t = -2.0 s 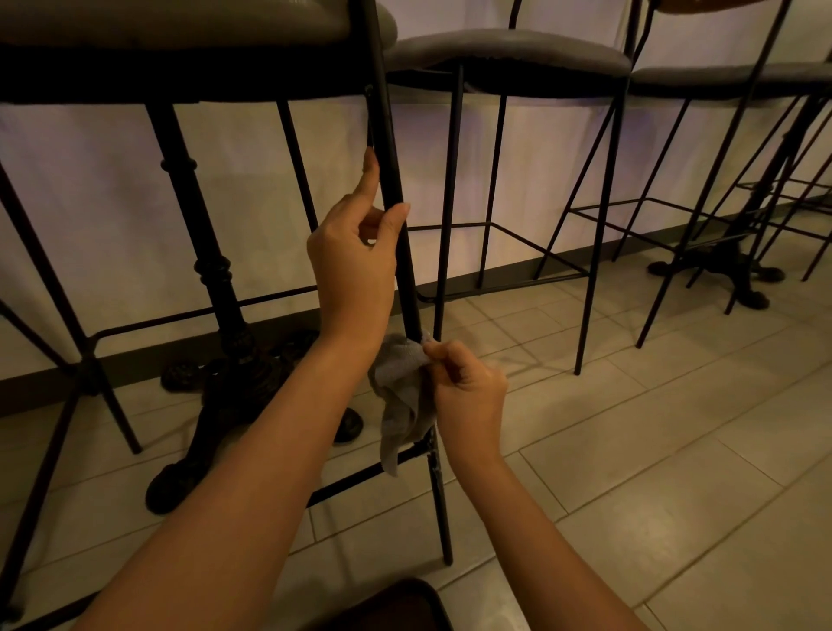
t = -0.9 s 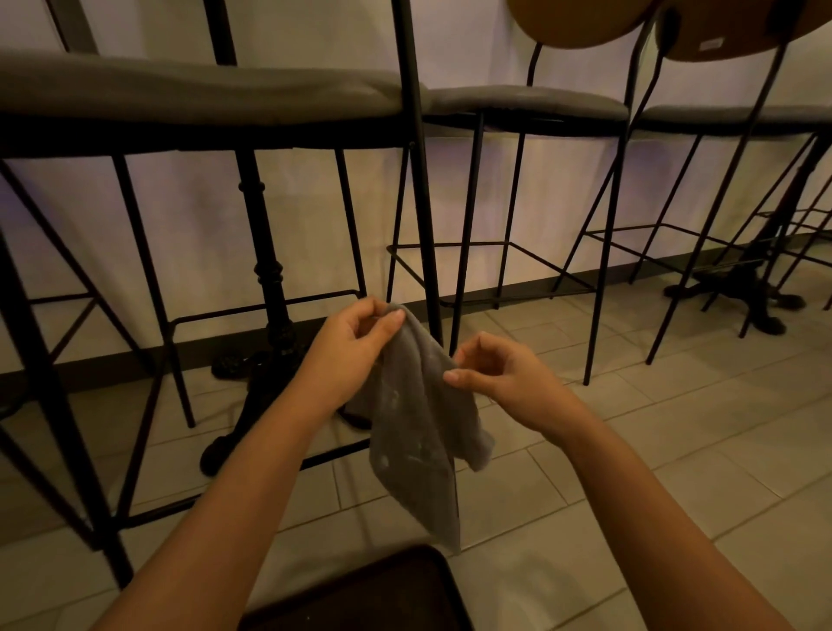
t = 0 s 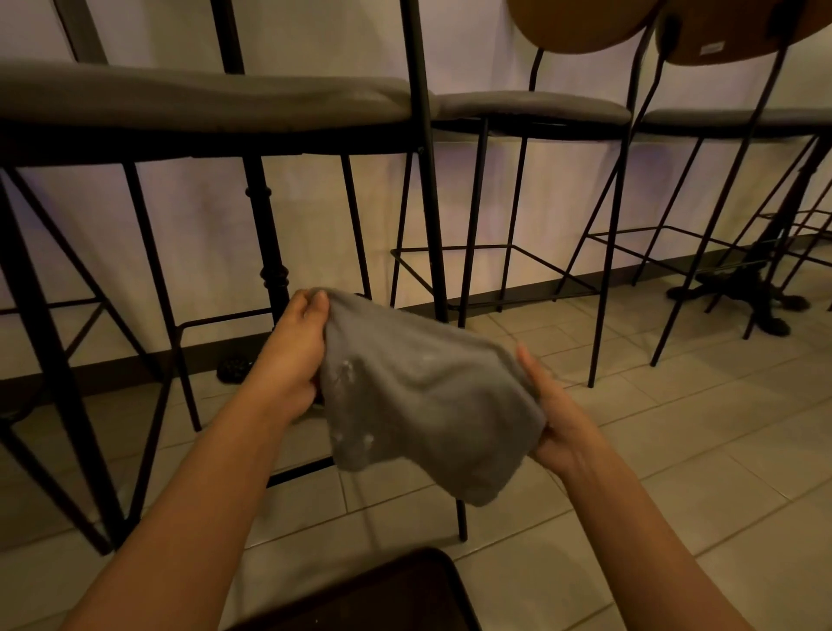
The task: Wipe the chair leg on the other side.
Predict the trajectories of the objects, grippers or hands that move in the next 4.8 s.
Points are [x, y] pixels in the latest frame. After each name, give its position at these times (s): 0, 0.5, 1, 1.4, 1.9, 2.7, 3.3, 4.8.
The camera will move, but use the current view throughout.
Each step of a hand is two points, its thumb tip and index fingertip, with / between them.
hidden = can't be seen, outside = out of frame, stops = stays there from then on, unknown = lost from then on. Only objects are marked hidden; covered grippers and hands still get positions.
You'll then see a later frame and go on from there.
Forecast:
gray cleaning cloth: [426, 393] [429, 433] [428, 402] [419, 402] [410, 390] [431, 387] [444, 374] [433, 317]
left hand: [324, 286]/[339, 283] [370, 444]/[377, 380] [342, 376]/[340, 378] [336, 354]/[336, 357] [414, 318]/[415, 334] [396, 323]/[408, 326] [408, 322]/[414, 317] [433, 250]/[421, 223]
right hand: [506, 361]/[478, 377] [484, 397]/[479, 376] [511, 351]/[514, 347] [502, 344]/[502, 341] [412, 372]/[398, 341] [467, 359]/[452, 347] [494, 329]/[484, 336] [439, 298]/[444, 270]

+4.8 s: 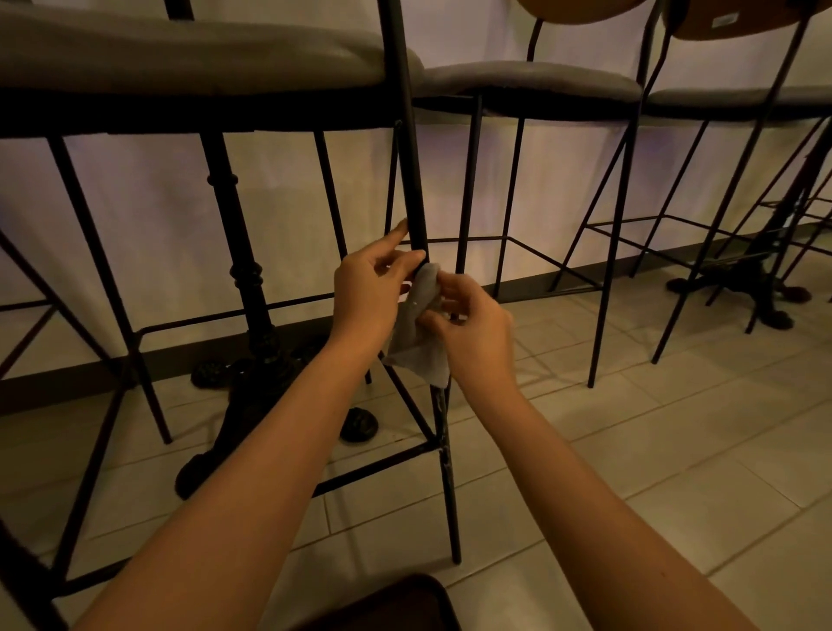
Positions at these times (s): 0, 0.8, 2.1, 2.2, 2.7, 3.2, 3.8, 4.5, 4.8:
gray cleaning cloth: [419, 330] [421, 361] [423, 409] [426, 409] [430, 419] [432, 435] [434, 447] stops
left hand: [417, 250]/[403, 216] [428, 270]/[402, 219] [426, 278]/[397, 227] [427, 278]/[397, 227] [427, 278]/[396, 229] [430, 297]/[397, 252] [432, 308]/[402, 267] [432, 319]/[403, 278] [432, 327]/[402, 287]
right hand: [425, 307]/[431, 273] [435, 341]/[436, 314] [422, 398]/[442, 344] [428, 395]/[441, 349] [440, 391]/[438, 369] [444, 414]/[442, 389] [446, 426]/[443, 407] [447, 415]/[440, 404] [447, 416]/[439, 405]

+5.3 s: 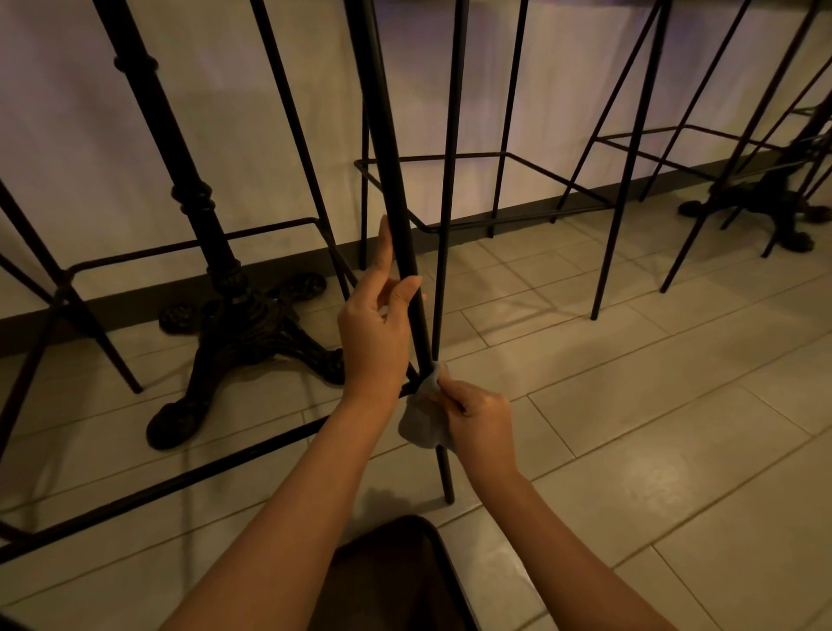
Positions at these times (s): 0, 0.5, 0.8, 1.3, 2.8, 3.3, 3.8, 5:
gray cleaning cloth: [425, 412] [425, 420] [424, 415] [423, 425] [429, 469] [432, 487] [411, 452] [392, 430]
left hand: [411, 275]/[371, 221] [413, 277]/[379, 221] [415, 279]/[381, 222] [415, 281]/[379, 227] [417, 307]/[387, 259] [417, 310]/[393, 260] [421, 311]/[401, 261] [353, 335]/[351, 299]
right hand: [442, 382]/[428, 373] [438, 389]/[430, 381] [442, 384]/[432, 376] [438, 397]/[434, 388] [449, 446]/[441, 432] [455, 454]/[447, 449] [430, 441]/[432, 425] [412, 406]/[415, 385]

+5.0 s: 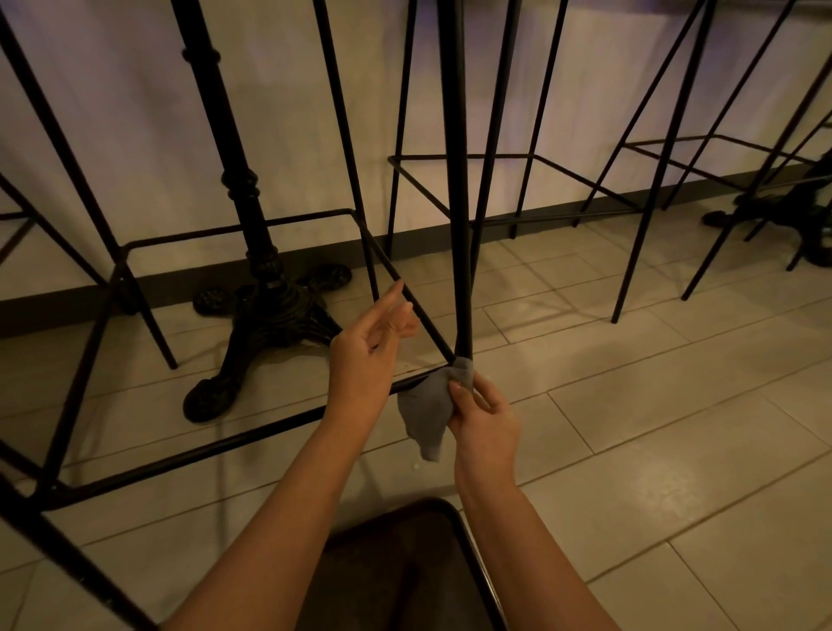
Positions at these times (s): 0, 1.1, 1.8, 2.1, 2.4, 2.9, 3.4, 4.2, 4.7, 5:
gray cleaning cloth: [432, 406] [403, 419] [420, 412] [397, 422] [382, 433] [327, 463] [323, 489] [308, 490] [292, 471] [301, 471]
left hand: [411, 309]/[407, 278] [375, 360]/[366, 319] [352, 409]/[358, 390] [351, 407]/[354, 387] [336, 413]/[341, 390] [288, 409]/[298, 402] [261, 420]/[271, 397] [213, 437]/[229, 409] [262, 416]/[272, 401] [293, 439]/[297, 432]
right hand: [452, 384]/[454, 365] [416, 397]/[420, 369] [437, 382]/[436, 359] [413, 391]/[412, 368] [394, 400]/[391, 375] [333, 425]/[326, 399] [344, 439]/[325, 415] [313, 461]/[290, 455] [315, 430]/[313, 398] [322, 427]/[326, 354]

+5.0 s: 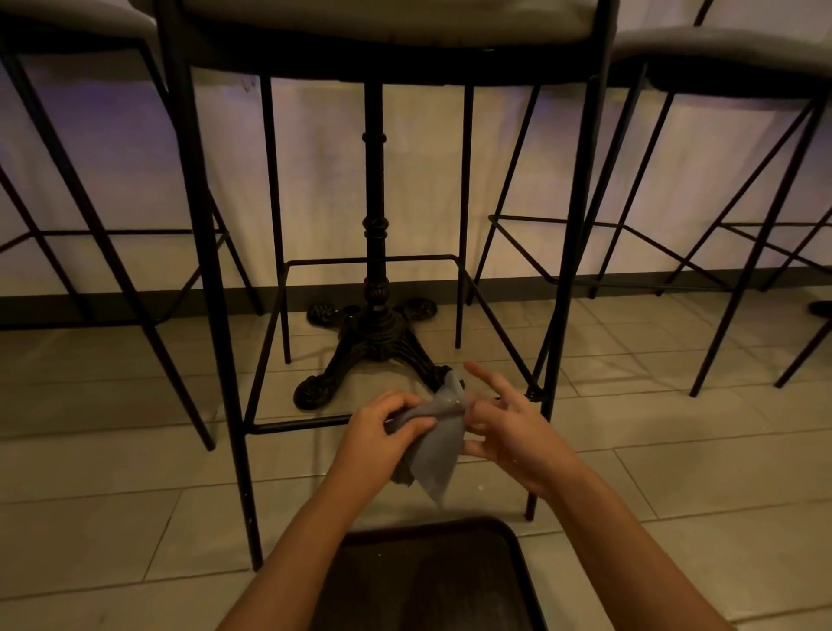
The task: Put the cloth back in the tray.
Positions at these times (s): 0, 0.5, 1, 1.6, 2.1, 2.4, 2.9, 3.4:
gray cleaning cloth: [434, 438] [445, 455] [442, 473] [443, 465] [428, 425] [439, 439] [439, 569] [423, 630]
left hand: [431, 415]/[433, 412] [426, 407]/[434, 406] [414, 446]/[396, 437] [409, 436]/[410, 441] [399, 392]/[366, 346] [398, 399]/[412, 387] [392, 527]/[401, 517] [392, 615]/[389, 580]
right hand: [455, 410]/[460, 361] [467, 410]/[462, 403] [465, 415]/[468, 407] [476, 411]/[480, 413] [481, 394]/[481, 362] [490, 391]/[483, 391] [462, 501]/[463, 498] [448, 609]/[445, 555]

